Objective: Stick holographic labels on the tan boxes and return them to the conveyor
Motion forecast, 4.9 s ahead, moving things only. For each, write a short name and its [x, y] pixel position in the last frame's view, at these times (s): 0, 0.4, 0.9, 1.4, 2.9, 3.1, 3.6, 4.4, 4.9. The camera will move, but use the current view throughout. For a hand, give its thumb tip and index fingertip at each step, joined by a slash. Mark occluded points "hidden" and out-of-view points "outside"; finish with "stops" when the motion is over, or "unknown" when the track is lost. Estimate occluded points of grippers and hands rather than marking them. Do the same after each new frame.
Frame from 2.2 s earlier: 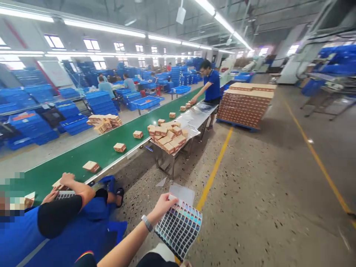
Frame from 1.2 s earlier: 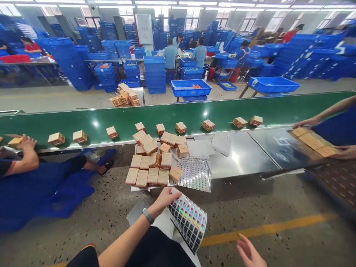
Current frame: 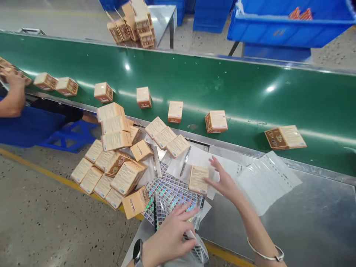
holographic label sheet: [181, 234] [173, 206] [173, 207] [174, 209] [181, 195] [180, 194] [188, 208] [184, 210] [181, 207]
tan box: [199, 180] [200, 177] [200, 175] [199, 174] [225, 131] stops
left hand: [195, 245]/[197, 245] [198, 218]/[196, 220] [197, 213]/[197, 219] [198, 213]/[197, 219] [171, 182]/[172, 188] [175, 188]/[175, 190] [181, 195]/[183, 199] [178, 201]/[180, 205] [172, 196]/[174, 199]
right hand: [205, 177]/[211, 158] [215, 182]/[213, 185] [209, 177]/[209, 181] [208, 177]/[209, 180] [191, 159]/[191, 152] [185, 190]/[189, 195] [190, 200]/[191, 207] [184, 206]/[184, 208] [185, 207]/[187, 209]

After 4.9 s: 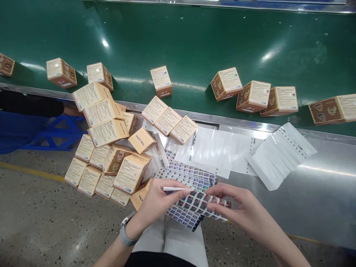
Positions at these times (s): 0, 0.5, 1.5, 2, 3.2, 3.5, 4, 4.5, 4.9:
holographic label sheet: [201, 202] [197, 199] [197, 223] [190, 221] [210, 207] [206, 197] [206, 200] [205, 200] [207, 192]
tan box: [184, 130] [184, 130] [180, 132] [194, 143] [204, 154] stops
tan box: [168, 121] [168, 121] [167, 124] [176, 145] [184, 157] stops
left hand: [189, 192]/[192, 194] [186, 190]/[190, 192] [183, 209]/[185, 207] [182, 210]/[184, 210] [203, 197]/[207, 200] [209, 193]/[208, 198] [211, 192]/[209, 196] [210, 192]/[211, 197] [202, 187]/[205, 191]
right hand: [206, 201]/[207, 201] [213, 200]/[214, 210] [165, 137]/[177, 112] [184, 155]/[175, 131] [221, 160]/[220, 165] [211, 150]/[212, 155] [210, 150]/[211, 155] [215, 147]/[221, 147] [215, 181]/[209, 180]

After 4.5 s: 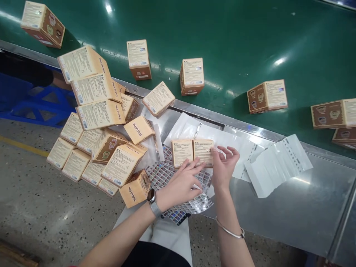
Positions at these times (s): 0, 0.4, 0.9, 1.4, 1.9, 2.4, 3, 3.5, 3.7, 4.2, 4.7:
holographic label sheet: [196, 199] [201, 193] [190, 192] [181, 199] [178, 201] [177, 202] [187, 207] [176, 260] outside [131, 263] [153, 218]
tan box: [135, 188] [135, 188] [135, 188] [135, 188] [135, 188] [135, 188] [135, 188] [135, 188] [135, 188] [155, 194] [161, 185]
left hand: [202, 192]/[202, 196] [196, 187]/[199, 192] [184, 182]/[185, 188] [182, 192]/[181, 199] [183, 190]/[183, 197] [181, 189]/[180, 197] [180, 198]/[182, 203] [162, 242]/[163, 246] outside [130, 260]/[130, 263] [154, 217]/[151, 221]
right hand: [216, 147]/[220, 148] [211, 184]/[205, 181] [202, 192]/[199, 194] [189, 151]/[193, 155] [188, 152]/[191, 155] [192, 149]/[200, 150] [205, 205]/[201, 202] [199, 228]/[197, 219] [135, 205]/[161, 179] [157, 198]/[164, 170] [168, 191]/[170, 191]

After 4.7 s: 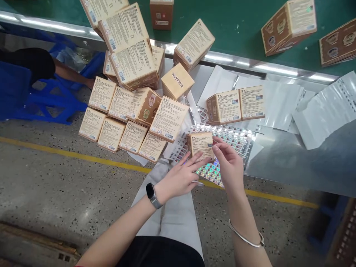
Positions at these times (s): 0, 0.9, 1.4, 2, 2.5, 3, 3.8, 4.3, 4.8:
holographic label sheet: [195, 182] [198, 179] [203, 171] [298, 181] [230, 145] [242, 142] [244, 139] [338, 38] outside
tan box: [252, 102] [252, 102] [252, 102] [252, 102] [252, 102] [247, 91] [257, 80] outside hidden
tan box: [224, 108] [224, 108] [224, 108] [224, 108] [224, 108] [220, 100] [222, 95] outside outside
tan box: [200, 146] [201, 144] [200, 147] [304, 118] [270, 88] [277, 78] [304, 59] hidden hidden
left hand: [196, 180]/[194, 185] [196, 178]/[197, 186] [202, 171]/[205, 171] [321, 188]/[308, 177] [219, 130]/[212, 139] [227, 127]/[221, 135] [231, 121]/[224, 129] outside/[300, 33] outside
right hand: [214, 147]/[214, 150] [213, 140]/[222, 141] [251, 127]/[258, 122] [293, 130]/[277, 123] [272, 98]/[262, 98] [255, 94]/[254, 85] [261, 93]/[253, 90] outside/[318, 43] outside

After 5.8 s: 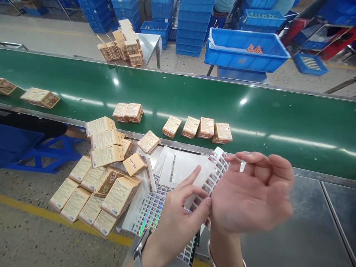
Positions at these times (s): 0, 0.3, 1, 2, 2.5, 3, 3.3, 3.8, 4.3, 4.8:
holographic label sheet: [210, 178] [196, 181] [180, 206] [181, 179] [169, 228] [144, 247] [155, 249] [168, 229] [171, 229] [172, 227]
tan box: [149, 142] [149, 142] [149, 142] [149, 142] [149, 142] [149, 146] [164, 192] [168, 190] stops
left hand: [209, 201]/[210, 205] [192, 194]/[193, 202] [182, 200]/[184, 212] [181, 196]/[180, 201] [157, 242]/[162, 214] [147, 253]/[155, 252] [162, 266]/[162, 261] [175, 234]/[171, 242] [174, 230]/[170, 237] [175, 229]/[172, 235]
right hand: [274, 181]/[262, 158] [275, 168]/[252, 160] [195, 203]/[188, 210] [190, 189]/[184, 200] [186, 156]/[194, 142] [155, 159]/[157, 131] [183, 200]/[165, 173] [181, 188]/[184, 194] [179, 188]/[182, 192] [182, 188]/[188, 176]

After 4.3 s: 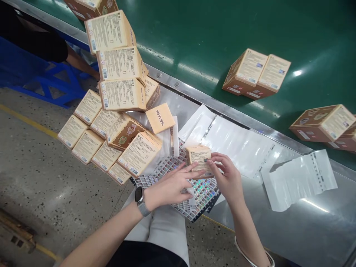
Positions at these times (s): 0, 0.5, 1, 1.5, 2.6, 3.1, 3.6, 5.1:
holographic label sheet: [188, 194] [189, 193] [176, 208] [153, 196] [103, 199] [111, 189] [114, 187] [104, 179]
tan box: [200, 161] [199, 162] [204, 101] [206, 28] stops
left hand: [192, 196]/[186, 201] [192, 195]/[189, 199] [163, 201]/[169, 197] [138, 193]/[145, 190] [102, 192]/[97, 197] [112, 183]/[108, 186] [115, 181]/[110, 185] [99, 166]/[99, 174]
right hand: [209, 160]/[209, 164] [213, 160]/[222, 148] [205, 119]/[214, 89] [173, 189]/[168, 173] [117, 205]/[110, 198] [151, 162]/[151, 166] [148, 158]/[151, 162] unknown

